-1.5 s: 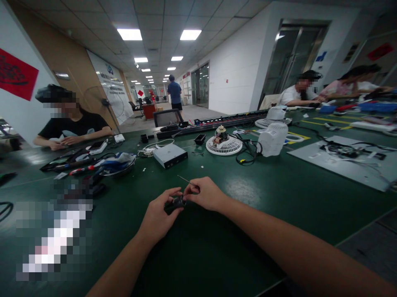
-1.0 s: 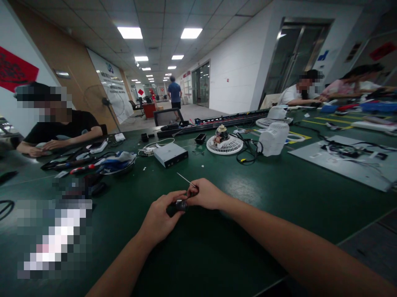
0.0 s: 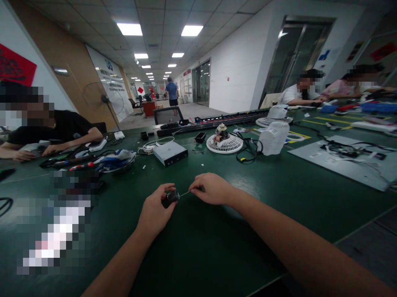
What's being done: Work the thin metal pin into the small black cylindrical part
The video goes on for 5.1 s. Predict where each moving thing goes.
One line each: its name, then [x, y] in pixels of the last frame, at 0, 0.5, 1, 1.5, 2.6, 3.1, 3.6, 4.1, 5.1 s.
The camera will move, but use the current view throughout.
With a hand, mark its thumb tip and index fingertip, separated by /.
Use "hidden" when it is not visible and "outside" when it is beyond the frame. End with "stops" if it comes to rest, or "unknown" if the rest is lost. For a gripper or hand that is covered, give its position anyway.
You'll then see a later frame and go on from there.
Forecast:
thin metal pin tool with dark handle: [190, 191] [192, 189] [193, 193] [195, 179] [187, 181] [189, 187] [191, 190] [191, 188] [190, 175]
right hand: [193, 190]/[189, 191] [193, 190]/[192, 192] [193, 192]/[194, 195] [194, 197]/[199, 190] [184, 191]/[190, 191] [191, 187]/[185, 187] [193, 189]/[188, 190] [193, 189]/[194, 190] [187, 195]/[197, 187]

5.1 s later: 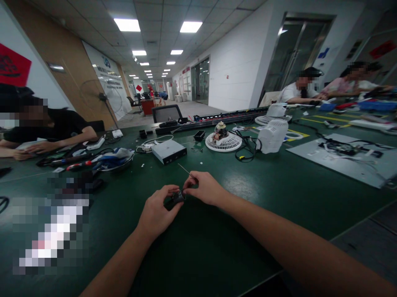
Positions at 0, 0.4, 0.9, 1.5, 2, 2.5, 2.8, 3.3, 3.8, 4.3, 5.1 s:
small black cylindrical part: [174, 199] [175, 198] [175, 200] [174, 203] [175, 201] [171, 194] [162, 192] [169, 195] [170, 195] [172, 197] [168, 195]
thin metal pin tool with dark handle: [189, 173] [188, 178] [188, 180] [187, 184] [188, 184] [186, 179] [189, 182] [189, 185] [190, 184] [191, 186] [193, 184]
left hand: [180, 203]/[179, 188] [178, 204]/[180, 192] [178, 205]/[181, 192] [179, 206]/[183, 195] [178, 205]/[183, 193] [176, 198]/[175, 186] [170, 193]/[165, 183] [174, 198]/[173, 185] [175, 198]/[172, 185] [176, 200]/[176, 186] [173, 196]/[173, 184]
right hand: [186, 193]/[196, 185] [184, 197]/[195, 190] [185, 200]/[195, 192] [183, 206]/[192, 195] [181, 201]/[193, 194] [186, 185]/[189, 189] [193, 183]/[191, 183] [191, 185]/[189, 187] [193, 185]/[191, 186] [193, 188]/[191, 189] [192, 186]/[196, 187]

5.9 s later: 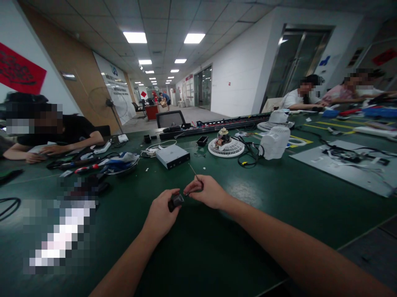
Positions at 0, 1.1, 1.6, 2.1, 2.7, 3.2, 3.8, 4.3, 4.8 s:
thin metal pin tool with dark handle: [196, 175] [195, 179] [194, 182] [195, 179] [196, 178] [194, 180] [191, 188] [191, 187] [195, 180]
left hand: [178, 206]/[181, 192] [183, 207]/[183, 193] [183, 208]/[184, 194] [182, 206]/[182, 193] [184, 208]/[184, 195] [182, 207]/[182, 192] [184, 212]/[186, 197] [185, 211]/[188, 196] [184, 208]/[186, 194]
right hand: [190, 197]/[196, 189] [188, 200]/[199, 190] [187, 201]/[199, 193] [188, 198]/[197, 193] [188, 200]/[200, 190] [187, 199]/[195, 194] [187, 205]/[196, 198] [187, 201]/[196, 197] [189, 200]/[199, 191]

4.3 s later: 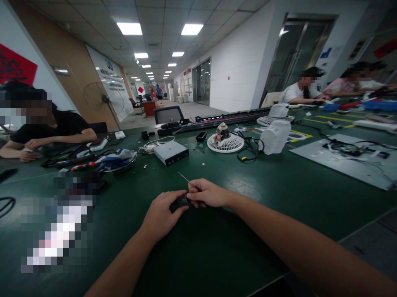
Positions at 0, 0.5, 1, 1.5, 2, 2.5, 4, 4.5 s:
small black cylindrical part: [179, 202] [178, 200] [176, 199] [177, 196] [177, 196] [176, 196] [171, 196] [172, 197]
thin metal pin tool with dark handle: [190, 183] [194, 176] [193, 181] [195, 174] [194, 180] [195, 182] [191, 189] [190, 184]
left hand: [184, 207]/[187, 192] [183, 204]/[185, 190] [183, 204]/[185, 191] [182, 201]/[183, 188] [182, 202]/[183, 188] [182, 201]/[182, 187] [175, 199]/[176, 188] [176, 200]/[176, 188]
right hand: [186, 197]/[195, 193] [188, 196]/[198, 187] [190, 197]/[200, 191] [188, 193]/[201, 186] [186, 196]/[199, 190] [192, 195]/[202, 192] [194, 188]/[190, 189] [193, 186]/[189, 187]

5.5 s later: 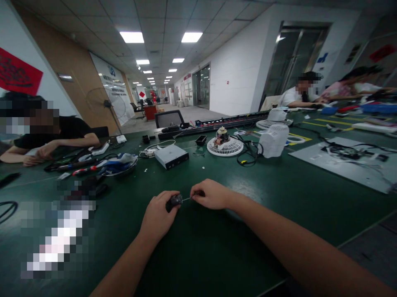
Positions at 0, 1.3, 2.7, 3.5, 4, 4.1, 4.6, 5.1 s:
thin metal pin tool with dark handle: [192, 196] [194, 178] [191, 185] [192, 195] [193, 192] [192, 192] [190, 184] [193, 180]
left hand: [177, 205]/[180, 194] [178, 205]/[179, 194] [181, 209]/[184, 196] [177, 205]/[179, 194] [178, 204]/[179, 192] [175, 202]/[176, 191] [173, 202]/[173, 190] [181, 206]/[184, 197]
right hand: [195, 198]/[191, 201] [189, 197]/[197, 190] [186, 200]/[194, 197] [191, 195]/[193, 196] [190, 193]/[194, 195] [190, 191]/[196, 194] [189, 202]/[195, 195] [188, 198]/[199, 191]

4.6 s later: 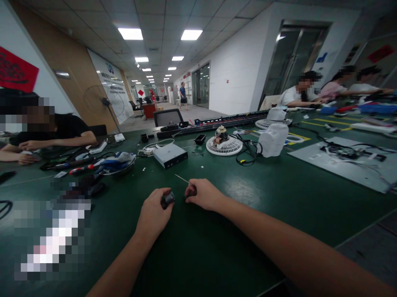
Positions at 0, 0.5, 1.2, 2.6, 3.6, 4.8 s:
small black cylindrical part: [167, 200] [175, 203] [174, 198] [176, 206] [182, 207] [169, 199]
thin metal pin tool with dark handle: [189, 183] [192, 180] [194, 176] [189, 181] [191, 183] [189, 192]
left hand: [171, 201]/[171, 189] [179, 205]/[182, 197] [176, 202]/[178, 193] [179, 209]/[185, 200] [183, 213]/[190, 197] [173, 202]/[175, 194]
right hand: [187, 201]/[193, 194] [186, 198]/[197, 190] [185, 197]/[196, 188] [184, 204]/[189, 195] [187, 206]/[195, 196] [191, 193]/[187, 194]

